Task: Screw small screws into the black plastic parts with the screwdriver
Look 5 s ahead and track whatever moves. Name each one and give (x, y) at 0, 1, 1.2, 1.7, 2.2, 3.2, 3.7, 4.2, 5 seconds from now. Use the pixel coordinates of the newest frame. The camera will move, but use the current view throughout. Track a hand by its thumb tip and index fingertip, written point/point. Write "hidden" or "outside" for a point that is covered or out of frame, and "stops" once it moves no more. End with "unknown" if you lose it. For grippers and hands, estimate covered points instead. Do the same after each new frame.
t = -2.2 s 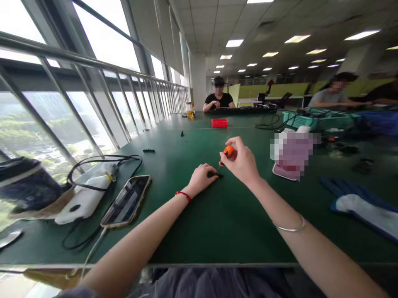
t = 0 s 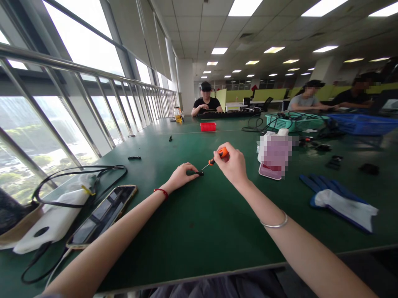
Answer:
small black plastic part: (197, 173) (201, 177) (201, 177) (206, 177) stops
left hand: (199, 175)/(198, 175) (203, 180)/(202, 179) (203, 180)/(203, 179) (207, 180)/(207, 179) stops
right hand: (215, 153)/(218, 156) (213, 148)/(218, 153) (210, 150)/(211, 150) (208, 150)/(210, 147) (207, 152)/(209, 148) (213, 151)/(212, 146) (213, 153)/(212, 147) (210, 151)/(214, 151) (208, 153)/(213, 153)

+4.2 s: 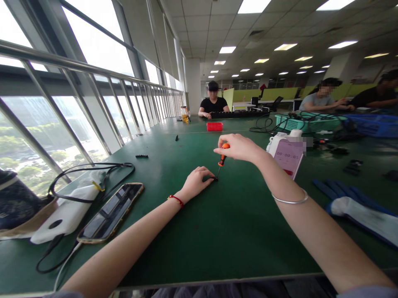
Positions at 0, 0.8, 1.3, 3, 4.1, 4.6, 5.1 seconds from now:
orange and black screwdriver: (224, 154) (222, 154) (220, 153) hidden (224, 181) stops

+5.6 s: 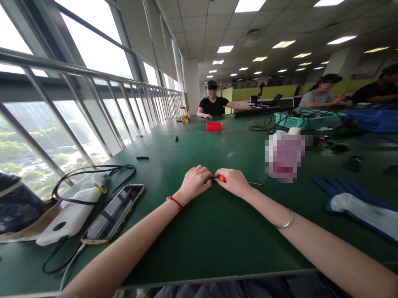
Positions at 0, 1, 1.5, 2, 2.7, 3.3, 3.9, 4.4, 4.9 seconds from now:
orange and black screwdriver: (225, 179) (248, 157) (239, 162) (234, 165) (235, 163) (239, 160) (238, 161) stops
small black plastic part: (213, 178) (177, 166) (154, 169) (153, 169) (153, 169) (157, 170) (197, 176) (214, 183) (213, 182)
left hand: (210, 180)/(211, 179) (180, 168)/(179, 168) (157, 170)/(154, 170) (153, 168)/(150, 169) (154, 168)/(150, 168) (156, 168)/(156, 169) (202, 177)/(202, 177) (216, 185)/(218, 183) (217, 185)/(218, 184)
right hand: (217, 179)/(216, 179) (240, 153)/(239, 153) (230, 160)/(230, 157) (227, 165)/(226, 160) (227, 164)/(226, 158) (232, 153)/(233, 153) (231, 154)/(239, 160) stops

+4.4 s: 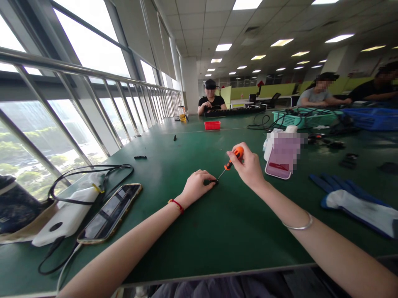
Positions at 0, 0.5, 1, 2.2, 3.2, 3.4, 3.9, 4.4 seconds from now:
right hand: (228, 153)/(234, 156) (227, 154)/(233, 158) (225, 157)/(229, 156) (223, 160)/(229, 164) (224, 162)/(227, 158) (222, 161)/(227, 157) (223, 158)/(229, 156) (225, 158)/(229, 159)

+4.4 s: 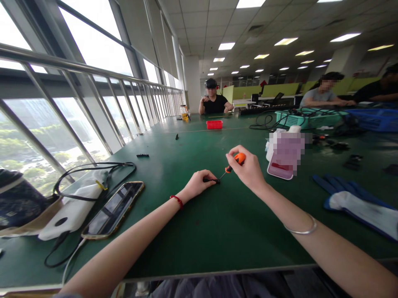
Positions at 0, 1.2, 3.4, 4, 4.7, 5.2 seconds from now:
orange and black screwdriver: (234, 163) (235, 165) (273, 151) (230, 169) (225, 165) (227, 169)
right hand: (227, 157)/(232, 158) (227, 157)/(230, 156) (236, 142)/(241, 154) (222, 164)/(229, 171) (219, 169)/(225, 160) (219, 170)/(225, 158)

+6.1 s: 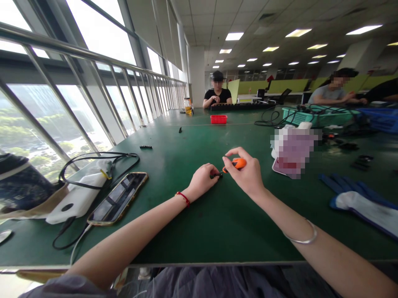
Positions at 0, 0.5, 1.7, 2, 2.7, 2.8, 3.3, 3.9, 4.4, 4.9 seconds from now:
orange and black screwdriver: (235, 165) (229, 159) (230, 163) (228, 161) (226, 161) (228, 167) (229, 169) (231, 168) (225, 169) (225, 170)
right hand: (225, 160)/(229, 157) (225, 164)/(229, 151) (221, 166)/(227, 152) (222, 166)/(227, 152) (221, 167)/(227, 153) (220, 166)/(227, 153) (220, 167)/(224, 155) (222, 164)/(223, 163) (221, 174)/(219, 170) (221, 173)/(219, 171)

